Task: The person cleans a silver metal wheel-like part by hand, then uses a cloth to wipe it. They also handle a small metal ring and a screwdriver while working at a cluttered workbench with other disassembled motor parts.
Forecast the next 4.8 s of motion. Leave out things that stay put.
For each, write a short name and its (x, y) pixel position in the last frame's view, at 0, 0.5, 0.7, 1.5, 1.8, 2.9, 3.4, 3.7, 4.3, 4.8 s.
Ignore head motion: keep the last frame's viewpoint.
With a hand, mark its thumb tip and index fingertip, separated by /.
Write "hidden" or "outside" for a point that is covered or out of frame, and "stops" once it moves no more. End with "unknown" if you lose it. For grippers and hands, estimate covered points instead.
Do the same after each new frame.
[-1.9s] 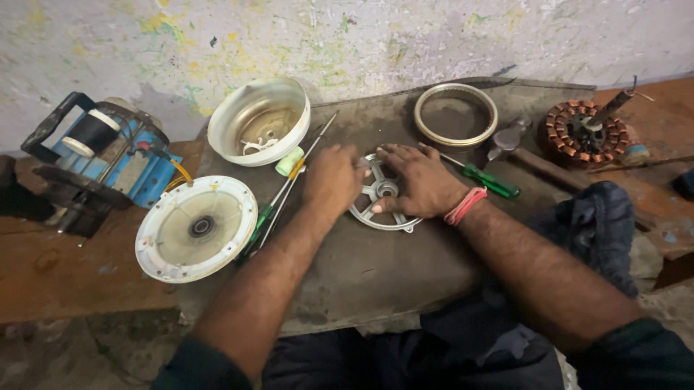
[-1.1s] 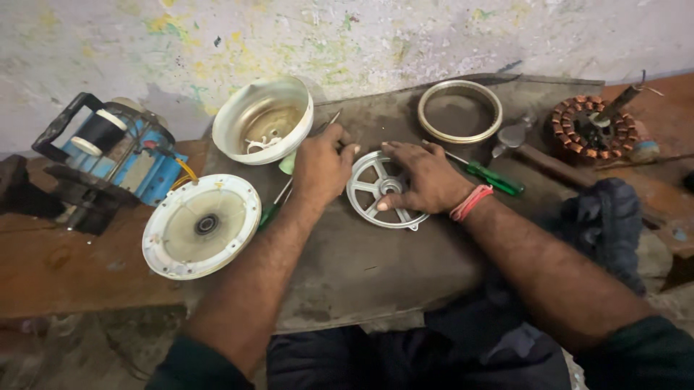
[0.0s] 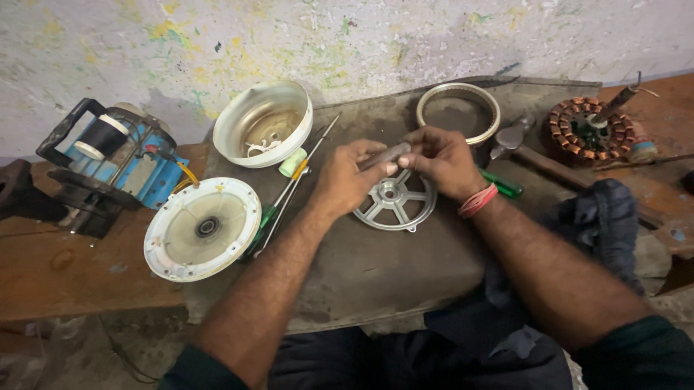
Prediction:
small dark abrasive cloth: (386, 156) (388, 152) (386, 155) hidden hidden hidden hidden hidden hidden (398, 133)
left hand: (392, 169)/(383, 151) (387, 164)/(375, 150) (382, 164)/(373, 153) (360, 165)/(359, 154) (363, 158)/(355, 159) (353, 180)/(354, 180) (350, 179)/(353, 175) (364, 163)/(367, 163) (353, 174)/(355, 173) (403, 136)/(399, 131)
right hand: (404, 160)/(402, 146) (404, 163)/(402, 145) (401, 157)/(404, 155) (384, 209)/(382, 154) (384, 210)/(383, 148) (383, 214)/(393, 128) (383, 215)/(391, 129) (383, 216)/(393, 128) (385, 215)/(393, 128) (406, 151)/(403, 136)

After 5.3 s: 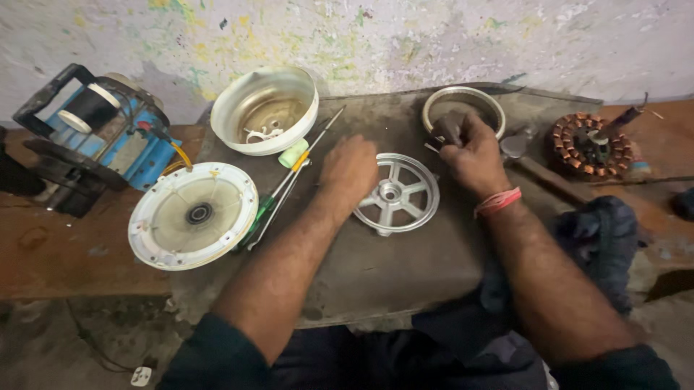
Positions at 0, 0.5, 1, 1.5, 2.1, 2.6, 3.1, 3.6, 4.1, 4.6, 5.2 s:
small dark abrasive cloth: (451, 128) (434, 146) (435, 162) (431, 153) (424, 148) (423, 148) (424, 146) (424, 148) (425, 149) (426, 153) (440, 168)
left hand: (366, 162)/(368, 160) (394, 158)/(382, 150) (394, 160)/(384, 146) (392, 163)/(384, 148) (391, 162)/(385, 146) (389, 160)/(386, 147) (395, 158)/(386, 142) stops
right hand: (441, 147)/(445, 129) (437, 150)/(443, 126) (419, 174)/(435, 165) (416, 162)/(433, 159) (410, 152)/(429, 152) (411, 151)/(430, 150) (412, 150)/(429, 150) (411, 150)/(429, 148) (414, 155)/(433, 152) (414, 159)/(433, 157) (423, 177)/(442, 172)

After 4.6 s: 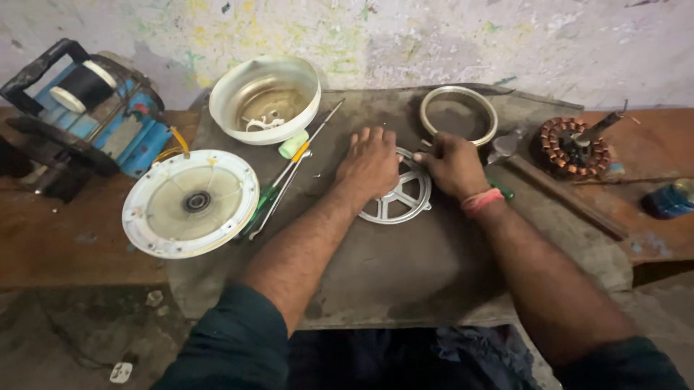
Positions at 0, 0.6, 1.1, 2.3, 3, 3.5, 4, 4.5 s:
silver spoked metal wheel: (388, 185) (389, 186) (388, 185) (387, 163) (404, 159) (403, 158) (402, 158) (415, 143)
small dark abrasive cloth: (428, 152) (441, 166) (437, 163) (464, 128) (453, 132) (455, 138) (450, 136) (468, 132)
left hand: (400, 158)/(390, 140) (398, 157)/(390, 141) (390, 157)/(388, 141) (378, 121)/(369, 108) (404, 118)/(399, 101) (401, 117)/(394, 102) (400, 116)/(394, 100) (398, 126)/(397, 114)
right hand: (416, 157)/(435, 155) (425, 176)/(443, 171) (422, 173)/(441, 170) (465, 123)/(462, 119) (441, 126)/(449, 146) (452, 141)/(444, 145) (448, 140)/(440, 146) (456, 127)/(452, 137)

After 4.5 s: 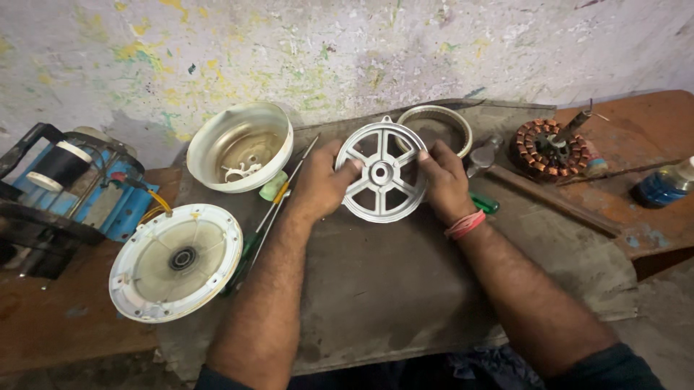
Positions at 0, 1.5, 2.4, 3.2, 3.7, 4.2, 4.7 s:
silver spoked metal wheel: (382, 172) (364, 213) stops
small dark abrasive cloth: (432, 155) (423, 174) (402, 208) (404, 188) stops
left hand: (360, 160)/(360, 148) (362, 175)/(353, 168) (388, 193)/(365, 164) (385, 195)/(366, 175) stops
right hand: (419, 152)/(418, 161) (415, 178)/(428, 166) (401, 213)/(419, 202) (395, 191)/(411, 188) (392, 188)/(406, 180) (392, 192)/(406, 185) (395, 191)/(411, 186)

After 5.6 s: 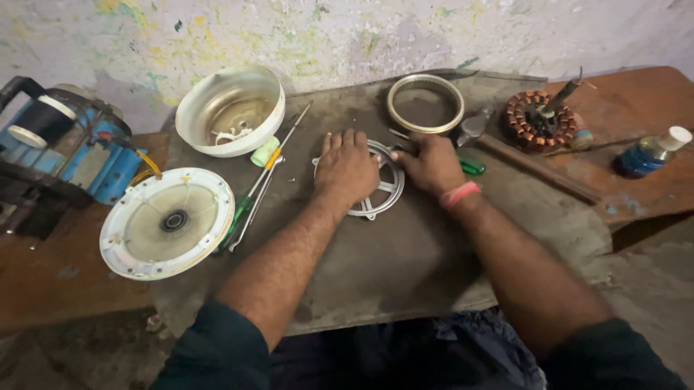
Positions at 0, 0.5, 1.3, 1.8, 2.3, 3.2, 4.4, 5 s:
small dark abrasive cloth: (403, 149) (402, 148) (439, 130) (410, 144) (388, 162) (389, 166) (386, 149) (393, 170)
left hand: (378, 158)/(357, 137) (377, 159)/(358, 138) (383, 147)/(353, 112) (373, 178)/(374, 138) stops
right hand: (392, 156)/(408, 152) (390, 154)/(409, 151) (426, 127)/(434, 143) (407, 141)/(420, 147) (390, 163)/(408, 162) (394, 173)/(415, 169) (383, 154)/(399, 150) (395, 173)/(412, 169)

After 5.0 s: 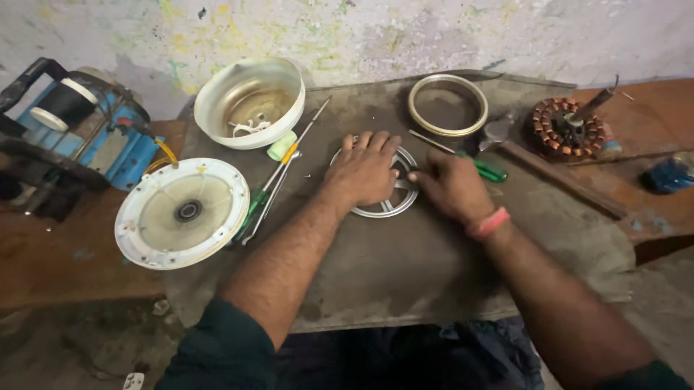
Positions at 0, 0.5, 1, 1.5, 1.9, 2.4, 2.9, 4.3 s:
silver spoked metal wheel: (374, 179) (376, 179) (377, 179) (375, 176) (375, 176) (373, 177) (377, 131) (408, 123)
small dark abrasive cloth: (410, 172) (413, 171) (413, 168) (412, 167) (428, 130) (445, 116) (447, 111) (432, 114)
left hand: (392, 176)/(392, 138) (393, 176)/(392, 137) (394, 174)/(391, 137) (393, 173)/(391, 136) (401, 169)/(389, 123) (349, 147)/(345, 142) (353, 103)/(346, 96) (411, 136)/(413, 102)
right hand: (412, 175)/(430, 172) (415, 174)/(430, 168) (413, 169)/(430, 167) (414, 168)/(430, 166) (417, 126)/(427, 134) (451, 117)/(454, 117) (450, 122)/(463, 90) (435, 115)/(431, 93)

